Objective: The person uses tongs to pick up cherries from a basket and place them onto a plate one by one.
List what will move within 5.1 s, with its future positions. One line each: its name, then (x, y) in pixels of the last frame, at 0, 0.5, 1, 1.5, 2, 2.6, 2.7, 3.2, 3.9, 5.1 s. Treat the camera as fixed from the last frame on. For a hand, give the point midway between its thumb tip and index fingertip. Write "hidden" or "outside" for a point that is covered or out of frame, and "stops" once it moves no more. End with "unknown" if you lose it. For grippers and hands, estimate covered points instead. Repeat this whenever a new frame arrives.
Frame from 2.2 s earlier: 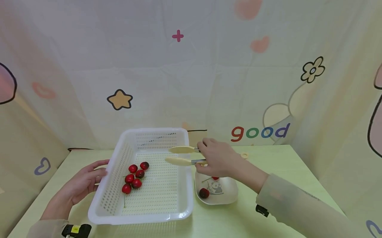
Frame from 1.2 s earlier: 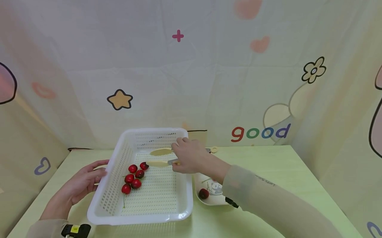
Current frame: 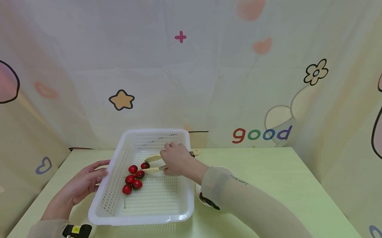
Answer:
yellow tongs: (167, 161) (167, 163) (169, 160) (170, 159) (177, 156) (192, 153) (195, 153) (207, 156) (227, 165) (255, 185)
red cherry: (145, 167) (145, 167) (145, 162) (146, 161) (148, 155) (161, 149) (164, 148) (175, 149) (193, 154) (220, 173)
right hand: (171, 161) (170, 163) (171, 160) (174, 159) (180, 156) (195, 153) (196, 152) (207, 155) (224, 163) (248, 182)

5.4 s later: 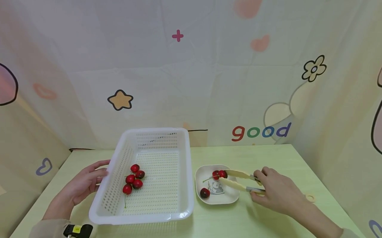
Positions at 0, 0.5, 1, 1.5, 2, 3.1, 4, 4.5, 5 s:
yellow tongs: (258, 184) (257, 185) (256, 183) (251, 179) (246, 175) (232, 161) (206, 160) (192, 166) (177, 172)
right hand: (251, 182) (250, 182) (249, 181) (245, 176) (240, 173) (227, 160) (206, 159) (193, 166) (180, 172)

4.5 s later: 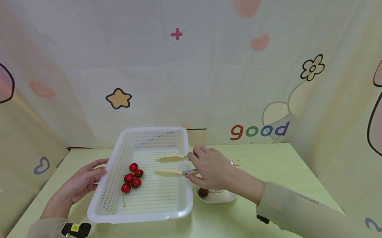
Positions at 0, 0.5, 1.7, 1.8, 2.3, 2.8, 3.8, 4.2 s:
yellow tongs: (190, 165) (176, 171) (157, 181) (156, 181) (154, 181) (158, 179) (163, 177) (165, 175)
right hand: (192, 165) (178, 171) (159, 179) (158, 179) (158, 179) (161, 177) (167, 175) (168, 173)

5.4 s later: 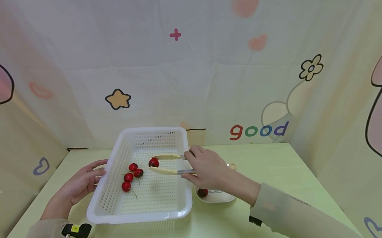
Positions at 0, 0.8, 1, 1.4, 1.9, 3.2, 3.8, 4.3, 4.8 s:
yellow tongs: (186, 165) (207, 170) (212, 171) (222, 174) (233, 178) (245, 190) (246, 191) (245, 189) (242, 179)
red cherry: (154, 163) (173, 165) (178, 165) (187, 166) (197, 170) (211, 185) (215, 191) stops
right hand: (187, 164) (205, 169) (210, 170) (219, 171) (227, 175) (239, 186) (240, 189) (239, 186) (237, 176)

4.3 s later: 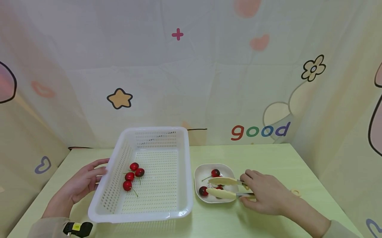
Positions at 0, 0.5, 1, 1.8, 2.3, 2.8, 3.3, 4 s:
yellow tongs: (246, 189) (243, 179) (234, 170) (207, 163) (190, 165) (176, 169) (167, 175) (161, 181)
right hand: (240, 186) (238, 176) (230, 167) (207, 162) (192, 164) (179, 168) (170, 174) (165, 180)

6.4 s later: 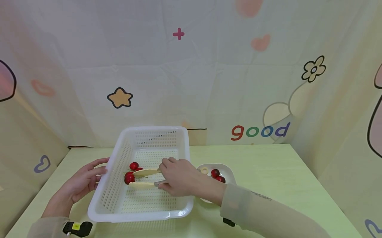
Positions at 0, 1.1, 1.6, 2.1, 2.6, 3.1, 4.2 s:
yellow tongs: (163, 177) (188, 166) (206, 165) (222, 165) (231, 169) (236, 175) (236, 179)
red cherry: (130, 179) (151, 162) (168, 157) (184, 154) (194, 158) (201, 165) (206, 181)
right hand: (166, 175) (189, 165) (207, 164) (219, 164) (227, 168) (232, 173) (231, 176)

